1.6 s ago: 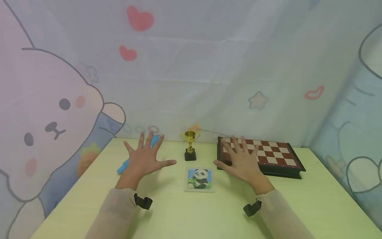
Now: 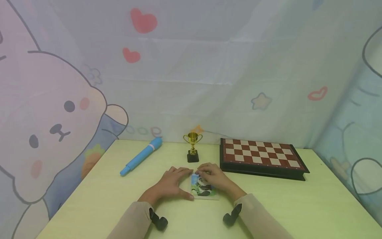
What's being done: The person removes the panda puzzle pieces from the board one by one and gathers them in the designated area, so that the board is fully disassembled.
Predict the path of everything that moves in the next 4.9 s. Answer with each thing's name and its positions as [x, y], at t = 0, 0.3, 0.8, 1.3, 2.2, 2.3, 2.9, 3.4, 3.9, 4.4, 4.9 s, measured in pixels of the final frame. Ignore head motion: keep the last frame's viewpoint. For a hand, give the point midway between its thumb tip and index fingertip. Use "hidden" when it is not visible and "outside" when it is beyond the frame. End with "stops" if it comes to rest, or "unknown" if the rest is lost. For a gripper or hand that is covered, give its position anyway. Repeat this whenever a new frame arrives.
blue sky corner puzzle piece: [195, 178] [194, 177] [196, 177] [204, 175] [224, 181] [223, 181] hidden hidden hidden hidden hidden
right hand: [196, 169] [195, 170] [194, 172] [201, 171] [220, 175] [219, 175] [196, 177] [195, 175] stops

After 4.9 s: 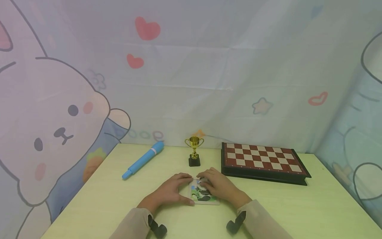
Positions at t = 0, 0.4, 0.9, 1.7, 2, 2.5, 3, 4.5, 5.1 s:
panda head puzzle piece: [202, 181] [203, 181] [204, 180] [232, 182] [235, 185] [234, 184] [233, 183] [234, 183] hidden
right hand: [197, 177] [198, 177] [200, 178] [229, 176] [232, 178] [228, 180] [227, 178] [226, 178] [206, 179]

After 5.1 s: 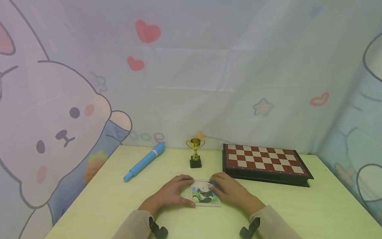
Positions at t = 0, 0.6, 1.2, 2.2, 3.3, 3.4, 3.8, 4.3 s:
panda ear and sky corner puzzle piece: [213, 185] [213, 184] [213, 182] [233, 186] [254, 191] stops
right hand: [207, 181] [208, 181] [209, 177] [228, 177] [247, 181] stops

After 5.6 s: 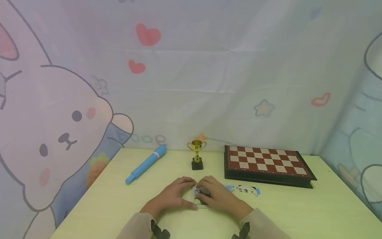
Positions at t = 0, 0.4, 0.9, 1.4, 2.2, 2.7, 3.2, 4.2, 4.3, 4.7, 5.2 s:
blue and green edge puzzle piece: [197, 193] [198, 193] [197, 193] [197, 194] [197, 194] [201, 193] [216, 191] [231, 194] stops
right hand: [195, 188] [197, 188] [197, 188] [196, 189] [196, 189] [199, 187] [213, 184] [228, 191] [228, 191] [227, 193] [227, 190]

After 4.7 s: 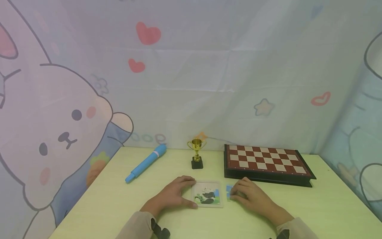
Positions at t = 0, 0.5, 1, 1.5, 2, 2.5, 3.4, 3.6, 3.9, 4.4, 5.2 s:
panda body puzzle piece: [207, 195] [207, 195] [207, 195] [207, 195] [207, 195] [208, 194] [208, 193] [208, 192] [208, 191] [208, 192] [219, 192]
right hand: [227, 192] [227, 188] [227, 186] [226, 184] [201, 186] [203, 187] [203, 183] [202, 183] [202, 184] [202, 184] [216, 183]

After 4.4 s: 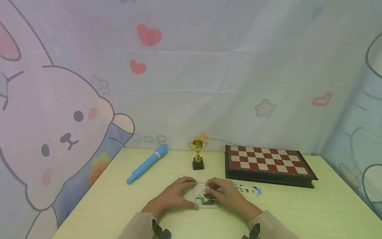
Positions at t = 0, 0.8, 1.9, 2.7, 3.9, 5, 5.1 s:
panda body puzzle piece: [209, 193] [220, 193] [248, 197] [246, 198] hidden hidden hidden
right hand: [203, 184] [217, 183] [242, 188] [239, 189] [209, 189] [213, 189] [213, 189]

